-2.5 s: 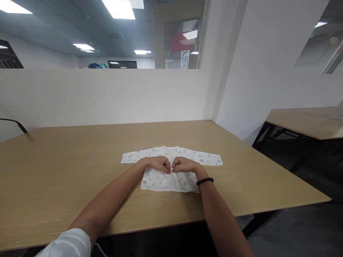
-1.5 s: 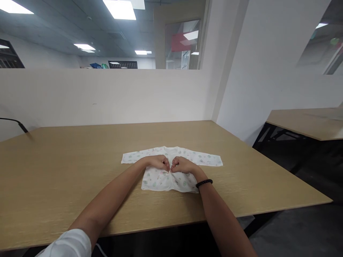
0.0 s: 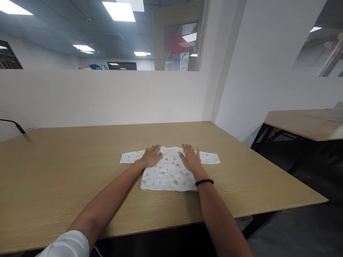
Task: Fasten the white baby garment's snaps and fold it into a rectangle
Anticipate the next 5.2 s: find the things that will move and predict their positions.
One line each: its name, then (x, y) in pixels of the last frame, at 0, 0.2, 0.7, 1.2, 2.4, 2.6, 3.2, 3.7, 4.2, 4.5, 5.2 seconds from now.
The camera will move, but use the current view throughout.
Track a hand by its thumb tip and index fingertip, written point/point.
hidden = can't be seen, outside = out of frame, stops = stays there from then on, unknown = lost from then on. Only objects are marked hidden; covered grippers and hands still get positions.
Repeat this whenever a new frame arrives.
white patterned baby garment: (170, 169) (170, 169) (171, 159) (174, 151) (177, 164) (177, 164) (174, 164) stops
left hand: (161, 155)/(160, 148) (149, 154)/(150, 149) (148, 139)/(149, 141) (155, 147)/(150, 153) (170, 174)/(173, 163) unknown
right hand: (181, 155)/(183, 147) (188, 155)/(188, 147) (191, 145)/(192, 144) (195, 149)/(195, 155) (220, 163)/(224, 161) (216, 152)/(216, 151) (185, 153)/(186, 150) (177, 164)/(177, 162) (177, 156)/(176, 159) (176, 157)/(179, 161) (184, 167)/(188, 166)

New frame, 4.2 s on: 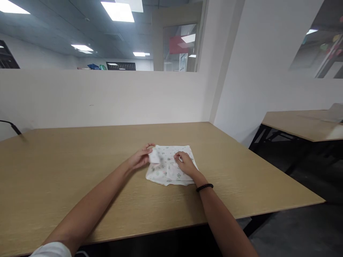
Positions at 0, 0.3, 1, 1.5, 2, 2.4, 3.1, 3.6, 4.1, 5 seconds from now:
white patterned baby garment: (170, 166) (171, 166) (173, 167) (173, 167) (179, 178) (180, 198) (183, 175) (183, 173) (184, 173) (182, 170)
left hand: (154, 152)/(155, 147) (161, 160)/(163, 157) (161, 178)/(167, 166) (161, 195)/(172, 178) (158, 237)/(176, 189) (150, 235)/(169, 224) (161, 164)/(161, 165) (165, 166)/(158, 154) (176, 189)/(178, 170) (154, 159)/(154, 155)
right hand: (175, 157)/(175, 160) (174, 158)/(177, 161) (182, 168)/(186, 166) (181, 171)/(176, 160) (201, 229)/(192, 192) (218, 222)/(204, 214) (208, 173)/(204, 174) (201, 167)/(204, 166) (188, 177)/(197, 164) (211, 171)/(213, 167)

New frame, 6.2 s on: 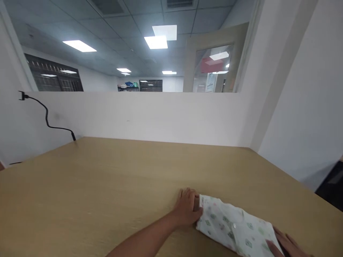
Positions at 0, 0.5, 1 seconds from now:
left hand: (202, 212)/(199, 201) (203, 214)/(198, 201) (191, 212)/(187, 202)

